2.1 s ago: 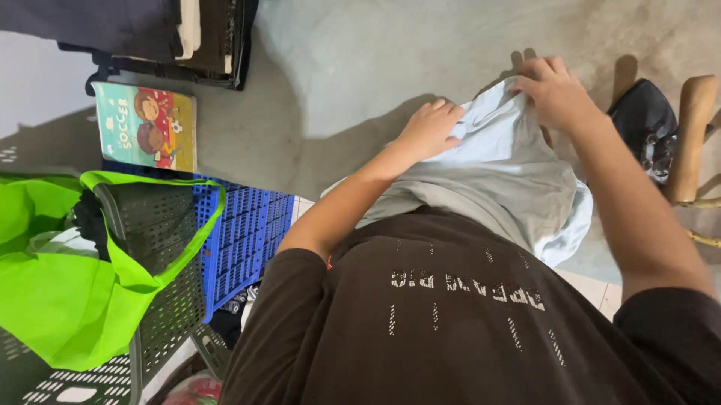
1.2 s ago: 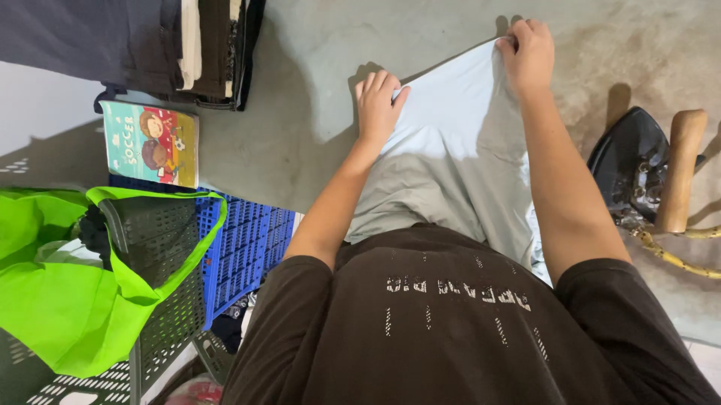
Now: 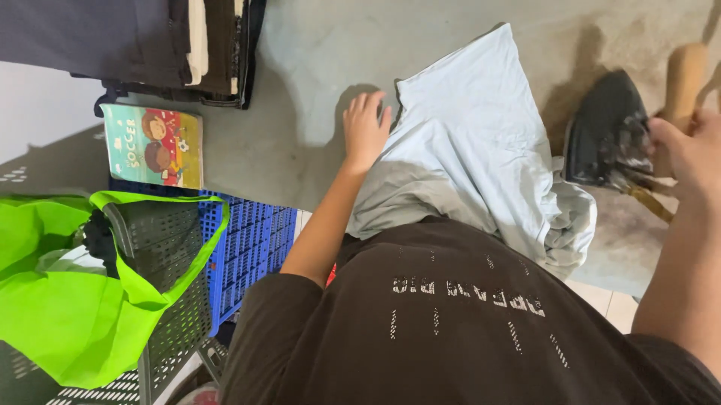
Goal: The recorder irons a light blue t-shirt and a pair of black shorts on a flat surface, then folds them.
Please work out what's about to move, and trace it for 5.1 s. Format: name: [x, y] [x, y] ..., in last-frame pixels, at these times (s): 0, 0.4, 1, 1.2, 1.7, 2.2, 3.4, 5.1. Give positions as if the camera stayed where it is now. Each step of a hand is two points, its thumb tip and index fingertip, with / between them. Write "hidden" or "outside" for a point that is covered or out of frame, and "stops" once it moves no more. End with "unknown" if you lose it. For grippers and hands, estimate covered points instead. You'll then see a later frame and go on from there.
light blue t-shirt: [467, 152] [448, 155] [431, 172] [431, 172] [431, 172] [431, 172] [424, 151] [465, 103]
black iron with wooden handle: [625, 133] [499, 95] [398, 89] [387, 113] [500, 71] [540, 147] [669, 117] [669, 117]
left hand: [391, 109]/[383, 94] [413, 83]/[400, 80] [356, 89]/[349, 86] [335, 100]/[332, 97] [332, 137]/[331, 134] [335, 138]/[333, 135] [293, 144]/[293, 145] [278, 68]/[282, 65]
right hand: [655, 130]/[663, 127] [517, 98]/[529, 73] [402, 83]/[410, 58] [390, 108]/[400, 94] [512, 51]/[533, 40] [559, 149]/[568, 148] [545, 55]/[553, 48] unknown

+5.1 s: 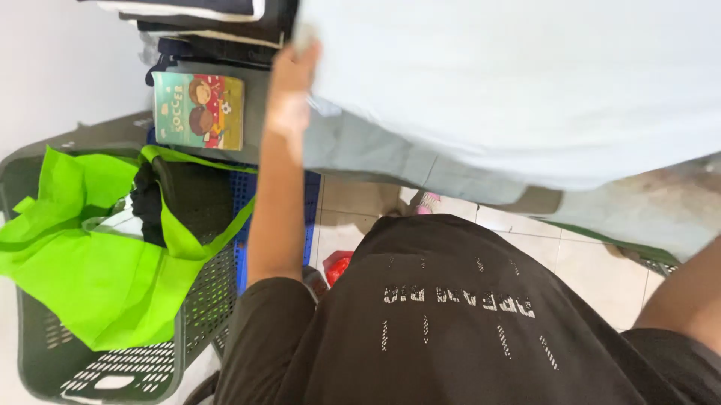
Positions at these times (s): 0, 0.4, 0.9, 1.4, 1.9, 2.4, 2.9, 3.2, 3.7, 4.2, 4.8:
light blue t-shirt: [507, 79] [494, 109] [502, 103] [491, 97] [494, 101] [468, 93] [468, 93] [468, 93] [468, 93] [468, 93] [447, 112]
black iron with wooden handle: outside outside outside outside outside outside [656, 111] [567, 42] outside [637, 48] [477, 72]
left hand: [316, 47]/[319, 44] [350, 143]/[356, 140] [365, 92]/[341, 84] [379, 41]/[371, 5] outside [358, 36]/[339, 10] [348, 35]/[329, 20] [349, 42]/[332, 28] [345, 42]/[334, 38] [352, 59]/[326, 61] [325, 73]/[319, 71]

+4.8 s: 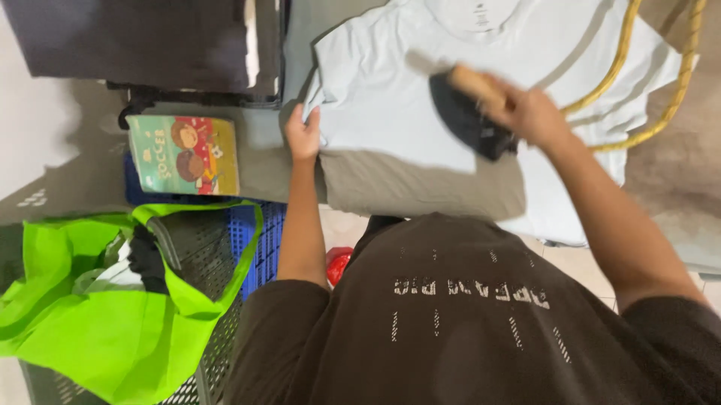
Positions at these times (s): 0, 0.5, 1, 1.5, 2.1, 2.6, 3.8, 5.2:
light blue t-shirt: [439, 129] [462, 99] [457, 116] [456, 104] [442, 132] [463, 141] [523, 78] [480, 163]
black iron with wooden handle: [475, 110] [390, 120] [386, 34] [336, 173] [634, 155] outside stops
left hand: [315, 107]/[309, 104] [315, 104]/[308, 100] [313, 101]/[310, 96] [296, 97]/[289, 92] [316, 187]/[303, 185] [360, 231]/[351, 226] [310, 62]/[308, 54] [324, 201]/[316, 204]
right hand: [483, 105]/[491, 67] [410, 115]/[406, 77] [383, 34]/[401, 36] [361, 186]/[346, 152] [663, 141]/[665, 139] [597, 253]/[603, 267] outside [637, 227]/[632, 219]

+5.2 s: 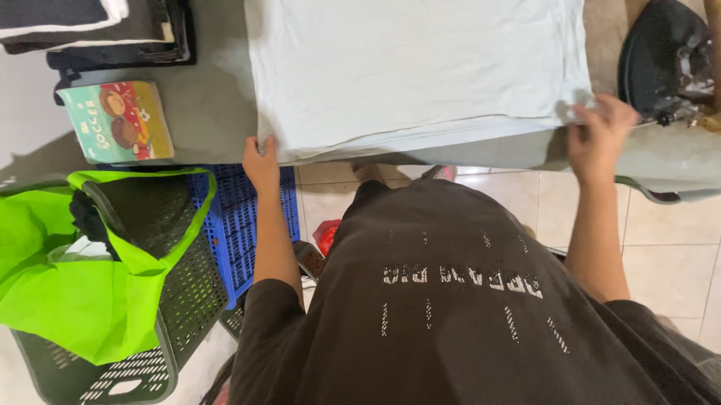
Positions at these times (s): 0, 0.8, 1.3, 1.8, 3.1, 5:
light blue t-shirt: [417, 68] [394, 63] [394, 63] [394, 63] [394, 63] [355, 44]
black iron with wooden handle: [667, 65] [625, 73] [536, 85] outside outside outside
left hand: [271, 137]/[263, 142] [441, 174]/[456, 148] [321, 63]/[317, 33] outside [274, 104]/[274, 109] [287, 138]/[285, 138]
right hand: [588, 128]/[582, 119] [658, 52]/[688, 30] [564, 78]/[565, 59] outside outside outside

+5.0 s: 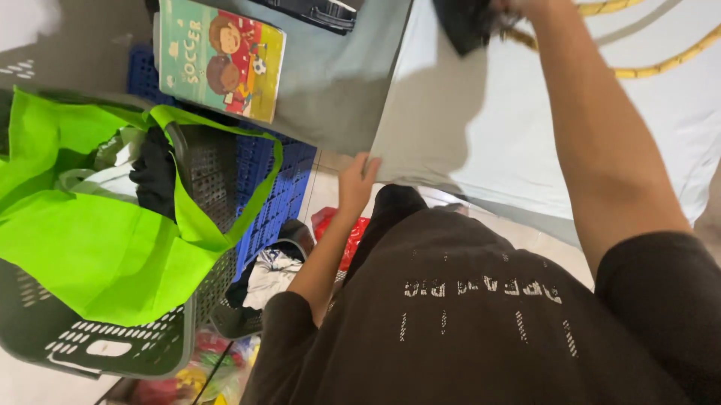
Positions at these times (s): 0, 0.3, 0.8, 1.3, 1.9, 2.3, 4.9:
light blue t-shirt: [507, 107] [550, 111] [503, 94] [530, 86] [539, 84] [528, 78] outside
black iron with wooden handle: [467, 23] [415, 142] [677, 171] outside outside outside outside
left hand: [378, 160]/[372, 158] [303, 133]/[307, 137] [335, 126]/[319, 120] [351, 150]/[347, 146] [361, 162]/[351, 161] [341, 141]/[324, 139] outside
right hand: outside/[482, 12] [401, 149]/[390, 113] [658, 151]/[670, 146] [613, 142]/[626, 128] outside [687, 113]/[719, 86] unknown

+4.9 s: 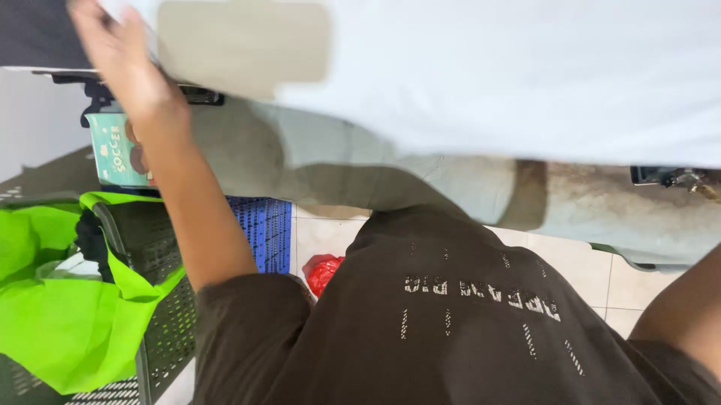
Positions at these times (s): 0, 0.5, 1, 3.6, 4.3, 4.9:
light blue t-shirt: [451, 68] [446, 105] [428, 128] [470, 84] [487, 108] [468, 105]
left hand: [136, 18]/outside [279, 148]/[274, 146] [274, 210]/[261, 204] [268, 113]/[255, 107] [332, 140]/[324, 107] [278, 127]/[272, 124]

